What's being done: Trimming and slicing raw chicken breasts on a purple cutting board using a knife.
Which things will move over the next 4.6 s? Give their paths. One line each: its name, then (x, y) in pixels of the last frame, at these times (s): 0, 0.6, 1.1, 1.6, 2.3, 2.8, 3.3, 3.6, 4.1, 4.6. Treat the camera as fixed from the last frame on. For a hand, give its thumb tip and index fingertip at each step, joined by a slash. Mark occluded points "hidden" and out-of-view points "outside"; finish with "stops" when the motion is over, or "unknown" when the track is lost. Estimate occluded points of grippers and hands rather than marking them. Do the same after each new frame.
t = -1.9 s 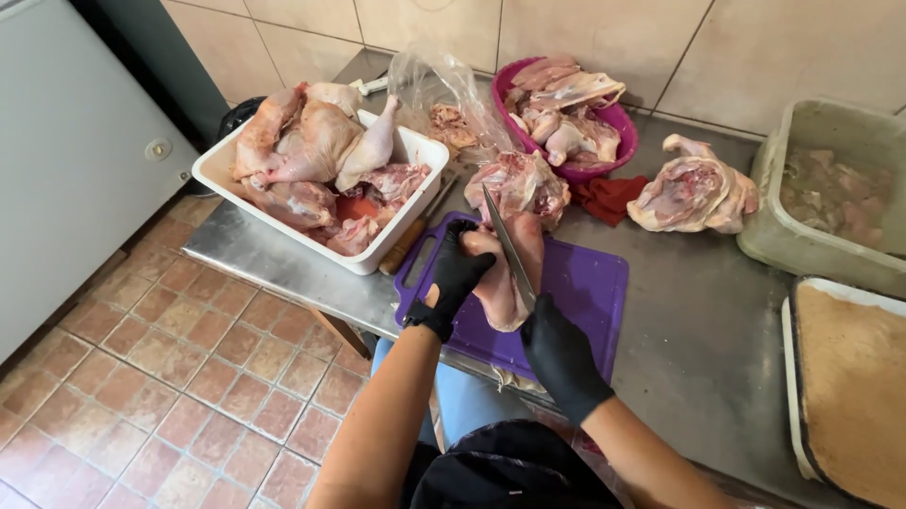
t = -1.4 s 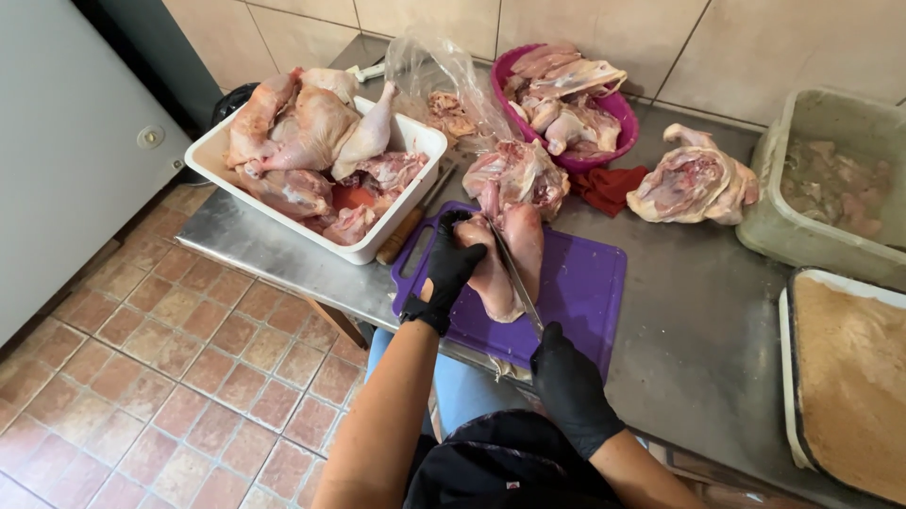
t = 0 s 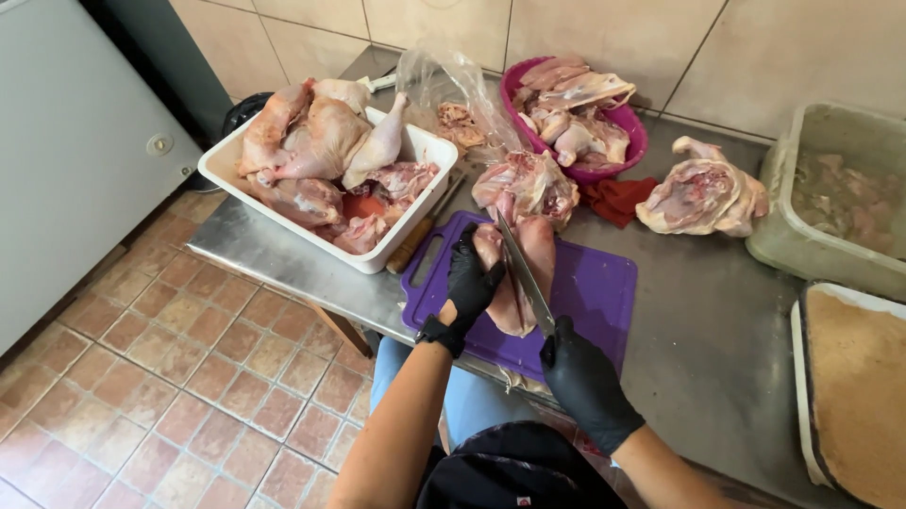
large knife with wooden handle: (532, 291) (516, 278) (560, 362) (550, 311) (555, 341) (560, 310) (512, 251) (516, 270) (508, 286) (556, 345)
bone-in chicken breast: (524, 269) (524, 264) (529, 266) (523, 266) (520, 265) (531, 263) (536, 245) (539, 248) (533, 259) (533, 259)
darker chicken breast fillet: hidden hidden hidden hidden (483, 288) (489, 280) (489, 284) (493, 295) (471, 309) (451, 312)
left hand: (502, 260)/(475, 224) (495, 261)/(469, 225) (507, 261)/(483, 242) (499, 265)/(469, 240) (495, 264)/(467, 232) (500, 267)/(471, 235) (501, 267)/(476, 240) (483, 265)/(455, 243) (455, 304)/(432, 269) (430, 309)/(404, 279)
right hand: (550, 344)/(552, 336) (529, 329)/(537, 311) (588, 406)/(586, 390) (575, 356)/(581, 339) (587, 381)/(586, 359) (591, 345)/(593, 345) (523, 285)/(534, 285) (536, 293)/(550, 309) (542, 316)/(551, 320) (583, 357)/(581, 362)

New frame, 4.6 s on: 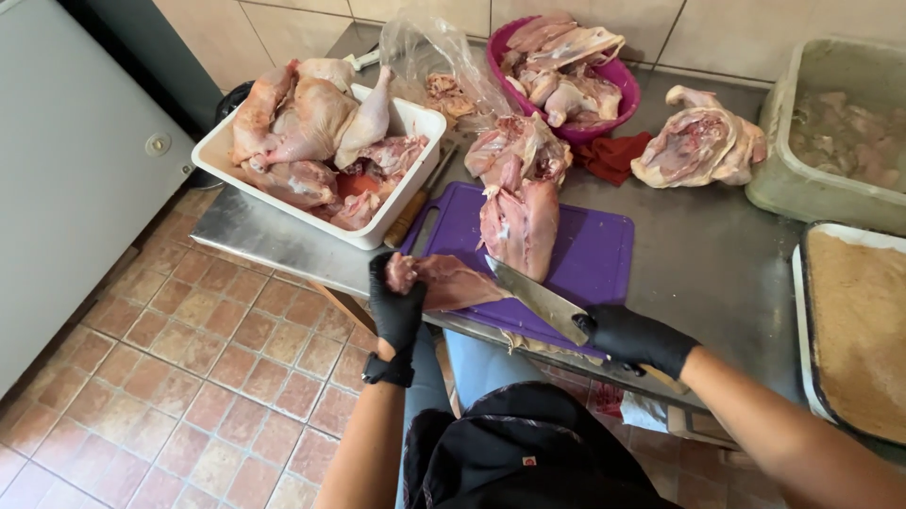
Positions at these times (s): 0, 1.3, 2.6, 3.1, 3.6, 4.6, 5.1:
large knife with wooden handle: (551, 305) (633, 283) (629, 319) (636, 293) (601, 279) (567, 208) (583, 261)
bone-in chicken breast: (521, 226) (525, 223) (572, 213) (575, 232) (567, 233) stops
darker chicken breast fillet: (446, 281) (419, 224) stops
left hand: (424, 279)/(396, 252) (511, 246)/(495, 240) (553, 236)/(549, 214) (557, 240)/(545, 206) (553, 237)/(542, 219) (553, 238)/(537, 222) (553, 234)/(538, 213)
right hand: (577, 315)/(577, 321) (655, 321)/(655, 307) (656, 345)/(638, 304) (659, 368)/(665, 317) (624, 356)/(628, 298) (593, 285)/(583, 246) (626, 345)/(601, 290)

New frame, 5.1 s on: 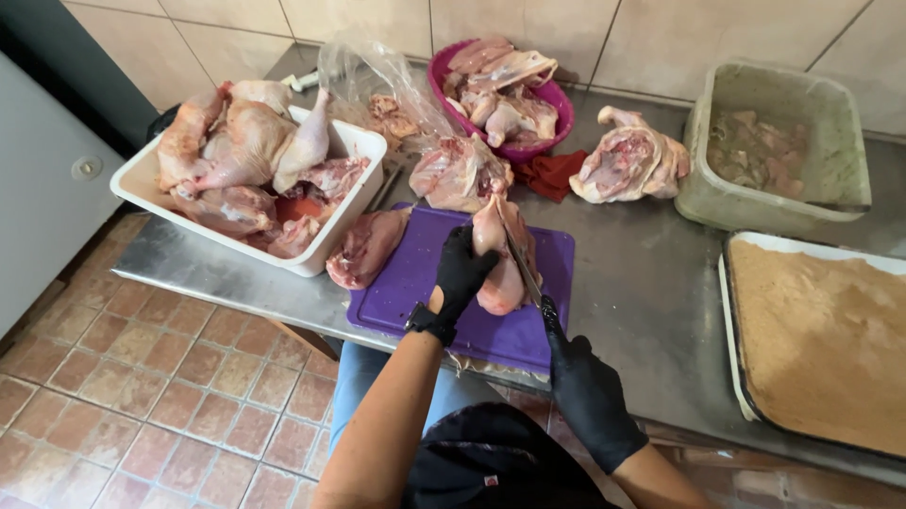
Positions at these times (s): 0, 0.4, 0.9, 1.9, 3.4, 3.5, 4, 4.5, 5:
large knife with wooden handle: (528, 280) (541, 312) (549, 315) (521, 277) (558, 303) (552, 295) (514, 269) (505, 245) (540, 311)
right hand: (573, 361)/(546, 308) (573, 394)/(559, 329) (591, 394)/(573, 333) (553, 357)/(536, 303) (582, 367)/(577, 307) (580, 366)/(576, 306) (537, 346)/(532, 294) (531, 307)/(523, 259) (575, 372)/(565, 318)

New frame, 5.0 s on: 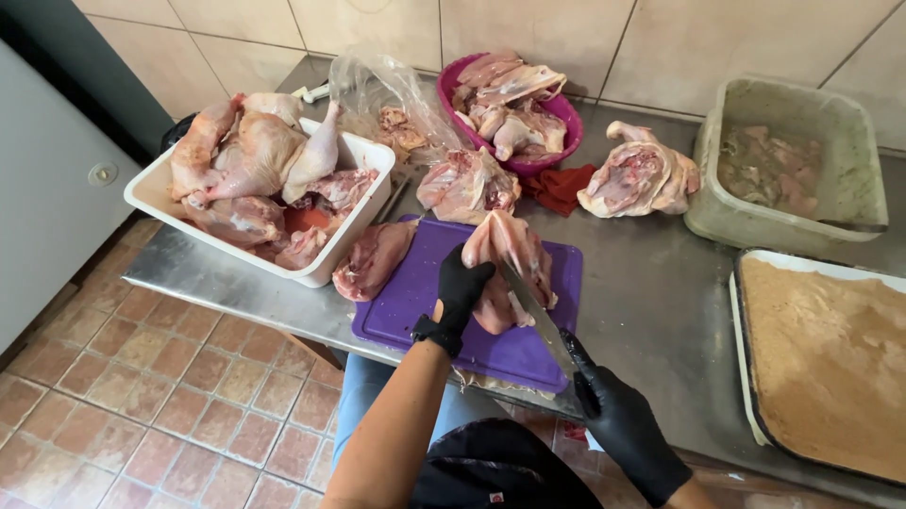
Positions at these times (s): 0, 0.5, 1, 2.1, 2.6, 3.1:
large knife with wooden handle: (545, 328) (525, 280) (519, 265) (509, 273) (510, 288) (541, 319)
bone-in chicken breast: (518, 266) (520, 262) (518, 249) (519, 239) (486, 83) (486, 83)
pale chicken breast fillet: hidden (488, 284) (492, 288) (511, 306) (489, 312) (463, 313)
left hand: (489, 266)/(486, 248) (491, 274)/(487, 247) (502, 271)/(487, 239) (505, 288)/(503, 264) (470, 307)/(473, 279) (502, 334)/(508, 296)
right hand: (581, 391)/(571, 335) (555, 343)/(546, 297) (557, 311)/(537, 271) (565, 307)/(531, 276) (554, 326)/(532, 300) (568, 354)/(562, 336)

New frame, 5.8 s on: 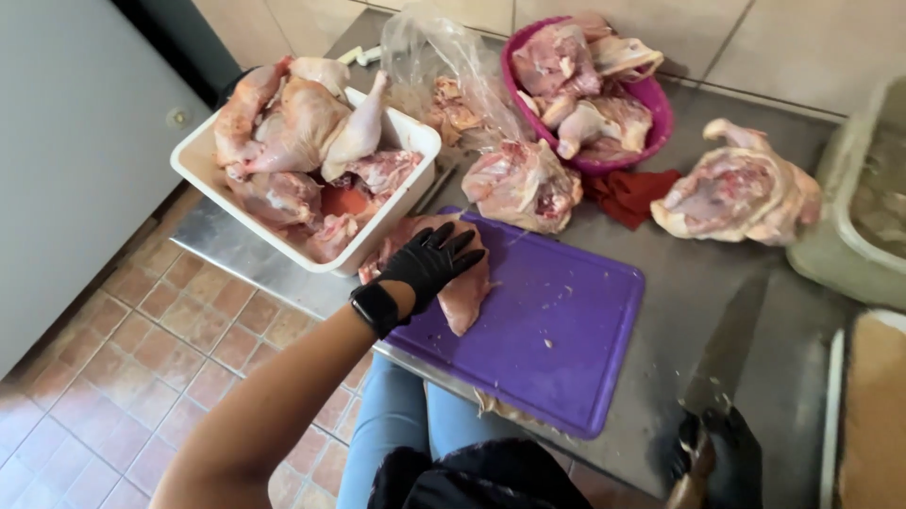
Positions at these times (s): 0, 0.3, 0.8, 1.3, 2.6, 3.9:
large knife with wooden handle: hidden (683, 387) (633, 328) (614, 346) (494, 392) (477, 187)
pale chicken breast fillet: (462, 280) (478, 281) (502, 244) (486, 243) stops
left hand: (437, 285)/(478, 255) (478, 268)/(494, 266) (502, 262)/(501, 218) (462, 291)/(446, 245) (451, 383)/(403, 333) (438, 340)/(400, 298)

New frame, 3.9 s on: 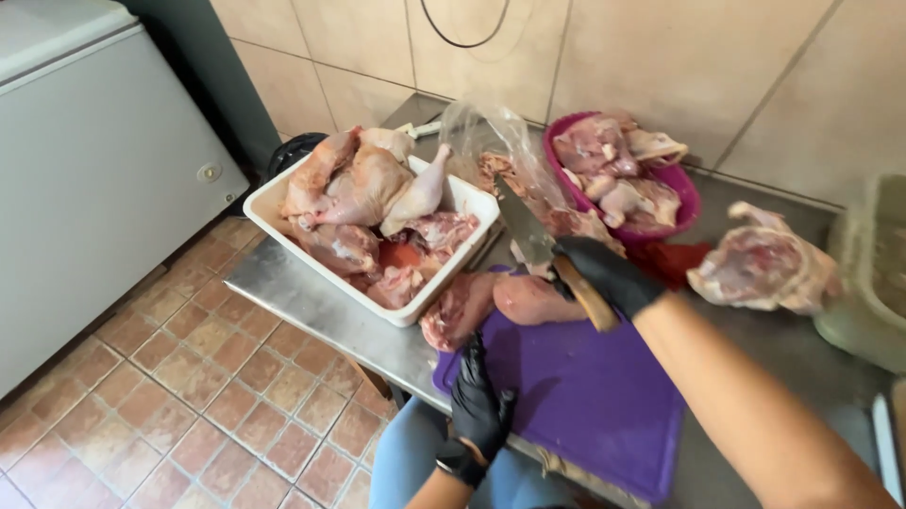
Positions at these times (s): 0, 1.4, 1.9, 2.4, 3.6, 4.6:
large knife with wooden handle: (538, 243) (689, 378) (718, 423) (678, 421) (639, 390) (578, 355)
pale chicken breast fillet: (535, 300) (559, 294) (602, 348) (596, 348) (575, 342) (580, 339)
left hand: (511, 385)/(474, 342) (556, 297)/(550, 269) (569, 354)/(559, 339) (611, 344)/(590, 308) (554, 370)/(566, 345) (552, 385)/(559, 358)
right hand: (544, 260)/(548, 237) (716, 423)/(702, 382) (743, 468)/(730, 431) (705, 480)/(688, 450) (658, 448)/(651, 392) (627, 420)/(600, 381)

